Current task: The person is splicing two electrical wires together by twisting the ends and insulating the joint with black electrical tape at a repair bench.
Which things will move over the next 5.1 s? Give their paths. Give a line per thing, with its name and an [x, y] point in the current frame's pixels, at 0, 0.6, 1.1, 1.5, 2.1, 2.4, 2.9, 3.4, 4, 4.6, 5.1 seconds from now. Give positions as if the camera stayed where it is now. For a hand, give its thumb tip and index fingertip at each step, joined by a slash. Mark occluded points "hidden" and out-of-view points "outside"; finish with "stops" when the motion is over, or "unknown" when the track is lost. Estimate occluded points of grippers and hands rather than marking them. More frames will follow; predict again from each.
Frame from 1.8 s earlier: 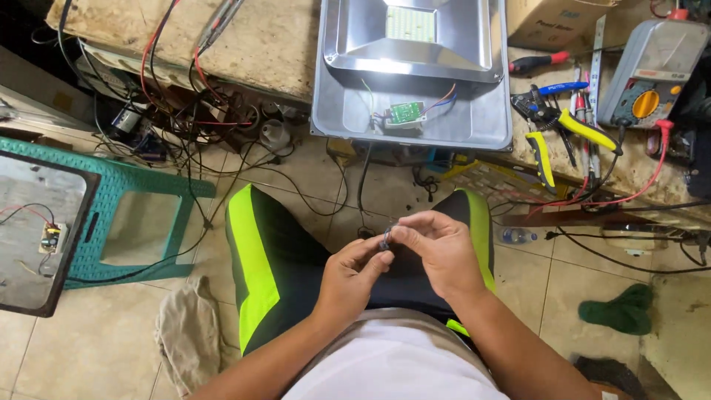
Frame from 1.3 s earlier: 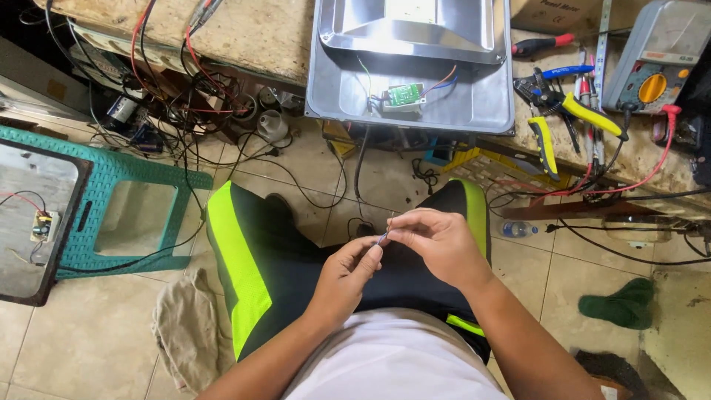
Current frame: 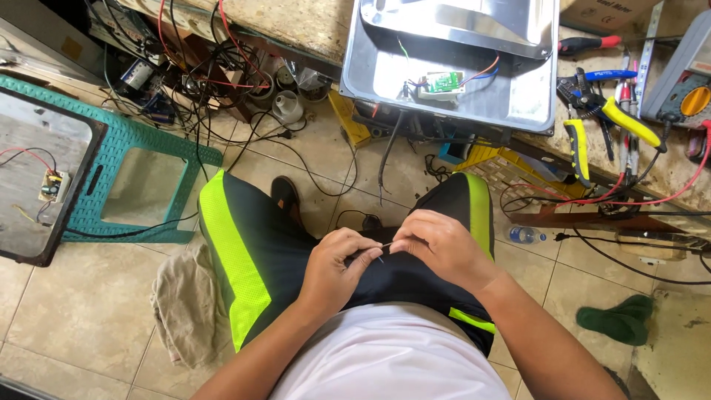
black power cord with plug: [375, 248] [372, 220] [375, 215] [375, 212] [365, 215] [367, 215] [370, 215] stops
left hand: [379, 245]/[381, 247] [367, 217]/[366, 213] [376, 207]/[375, 204] [376, 205]/[374, 202] [387, 211]/[377, 200] [388, 212]/[375, 199] [390, 212]/[378, 202] [393, 213]/[379, 200] [391, 211]/[377, 200] [394, 213]/[383, 201] [397, 213]/[386, 202]
right hand: [390, 242]/[396, 242] [382, 211]/[379, 208] [388, 214]/[384, 215] [393, 212]/[388, 215] [393, 214]/[390, 218] [405, 215]/[408, 211] [402, 215]/[398, 217] [404, 217]/[408, 210] [404, 222]/[409, 214] [400, 217]/[395, 223] [426, 222]/[409, 226]

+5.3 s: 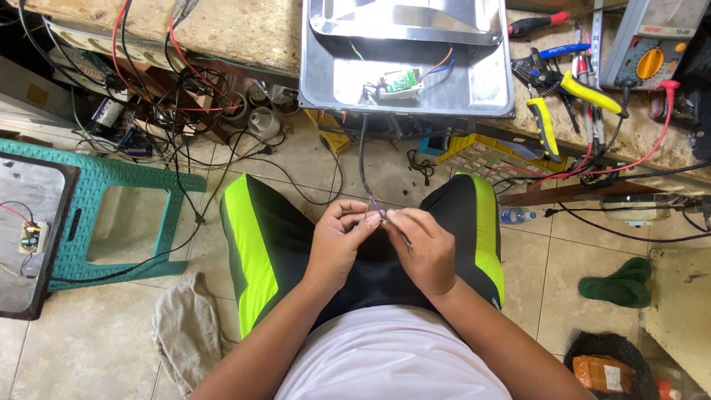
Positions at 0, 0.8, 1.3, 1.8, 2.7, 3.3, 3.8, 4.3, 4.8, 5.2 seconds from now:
black power cord with plug: [358, 223] [366, 227] [368, 225] [366, 223] [363, 226] [354, 212] stops
left hand: [377, 218]/[366, 208] [376, 213]/[375, 206] [368, 203]/[351, 197] [370, 198]/[369, 200] [367, 206]/[371, 213] [372, 202]/[375, 203] [373, 203]/[375, 202] [366, 202]/[365, 203] [370, 203]/[369, 205] [371, 202]/[372, 203]
right hand: [385, 219]/[388, 211] [394, 212]/[393, 201] [379, 195]/[377, 191] [375, 197]/[374, 195] [379, 197]/[377, 193] [379, 203]/[376, 200] [379, 205]/[376, 203] [380, 199]/[380, 208] [388, 206]/[384, 203] [386, 199]/[379, 206]

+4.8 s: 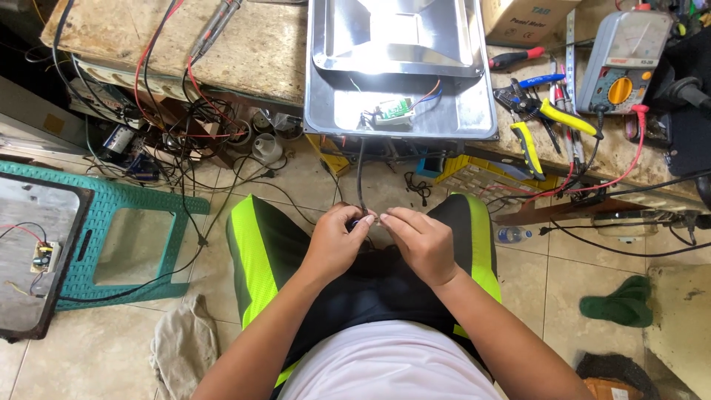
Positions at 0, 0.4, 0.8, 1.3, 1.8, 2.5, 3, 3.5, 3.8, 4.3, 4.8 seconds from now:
black power cord with plug: [352, 223] [353, 224] [353, 224] [354, 224] [354, 223] [356, 223] [354, 222] [301, 192] [283, 187] [269, 196] [296, 216]
left hand: [370, 220]/[369, 222] [371, 219]/[372, 220] [372, 220]/[373, 222] [373, 219]/[374, 222] [374, 220]/[374, 223] [379, 220]/[379, 220] [371, 242]/[372, 210] [271, 196]/[267, 195] [274, 195]/[283, 221] [273, 197]/[294, 214] [281, 200]/[299, 218]
right hand: [387, 222]/[384, 219] [385, 216]/[379, 223] [387, 220]/[384, 218] [388, 219]/[387, 211] [397, 218]/[396, 209] [390, 211]/[389, 224] [399, 207]/[397, 222] [411, 204]/[418, 223] [428, 196]/[411, 215] [347, 219]/[344, 237] [375, 228]/[384, 210]

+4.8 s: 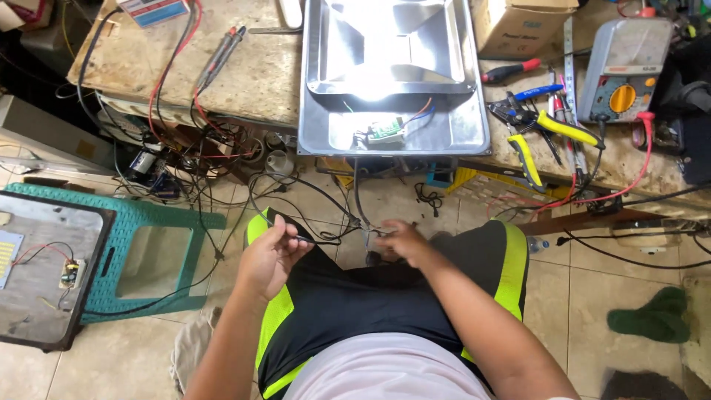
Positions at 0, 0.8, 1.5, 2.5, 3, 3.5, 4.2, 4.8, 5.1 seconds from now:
black power cord with plug: [291, 231] [290, 210] [305, 230] [265, 217] [247, 226] [260, 217] [261, 211] [275, 209] [266, 205]
spare black cord with plug: [383, 232] [380, 233] [433, 267] [353, 263] [337, 226] stops
left hand: [276, 216]/[294, 232] [271, 189]/[284, 202] [304, 229]/[300, 227] [273, 226]/[270, 250] [178, 148]/[179, 152] [144, 138]/[160, 142] [141, 140]/[149, 139] [154, 137]/[160, 136] [158, 127]/[165, 136]
right hand: [376, 240]/[386, 222] [394, 229]/[392, 226] [388, 306]/[377, 300] [353, 302]/[346, 280] [449, 260]/[452, 249] [465, 266]/[468, 253] [468, 264]/[470, 254] [470, 273]/[475, 259] [473, 275]/[477, 263]

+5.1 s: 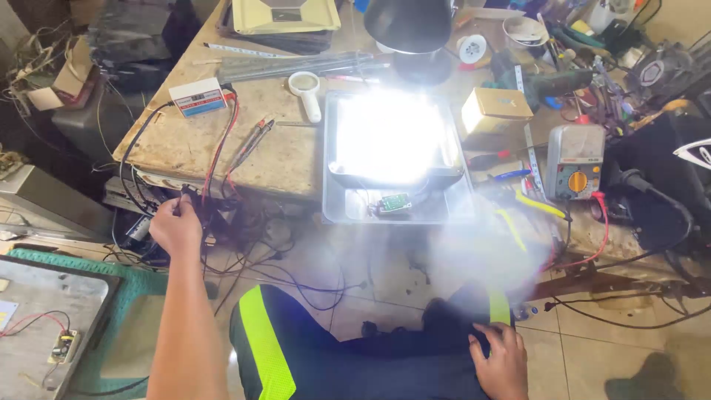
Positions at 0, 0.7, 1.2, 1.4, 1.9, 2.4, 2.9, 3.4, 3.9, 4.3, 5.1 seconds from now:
black power cord with plug: [272, 270] [278, 276] [286, 274] [281, 277] [289, 265] [278, 269] [281, 266] [286, 266] stops

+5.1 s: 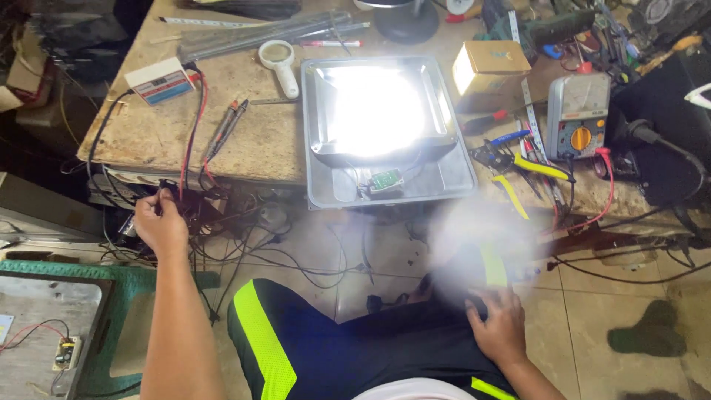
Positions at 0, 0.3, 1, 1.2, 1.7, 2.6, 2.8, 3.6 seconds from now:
black power cord with plug: [283, 256] [277, 256] [282, 255] [282, 255] [281, 255] [280, 247] [290, 251] [223, 265]
left hand: [162, 191]/[164, 201] [164, 192]/[167, 200] [164, 191]/[167, 200] [163, 191]/[164, 201] [160, 194]/[162, 200] [155, 194]/[158, 203] [146, 212]/[148, 213] [157, 206]/[157, 204]
right hand: [468, 305]/[471, 292] [468, 303]/[470, 290] [466, 303]/[469, 289] [467, 303]/[469, 290] [467, 301]/[468, 289] [473, 305]/[475, 293] [471, 302]/[472, 290] [444, 291]/[447, 282]

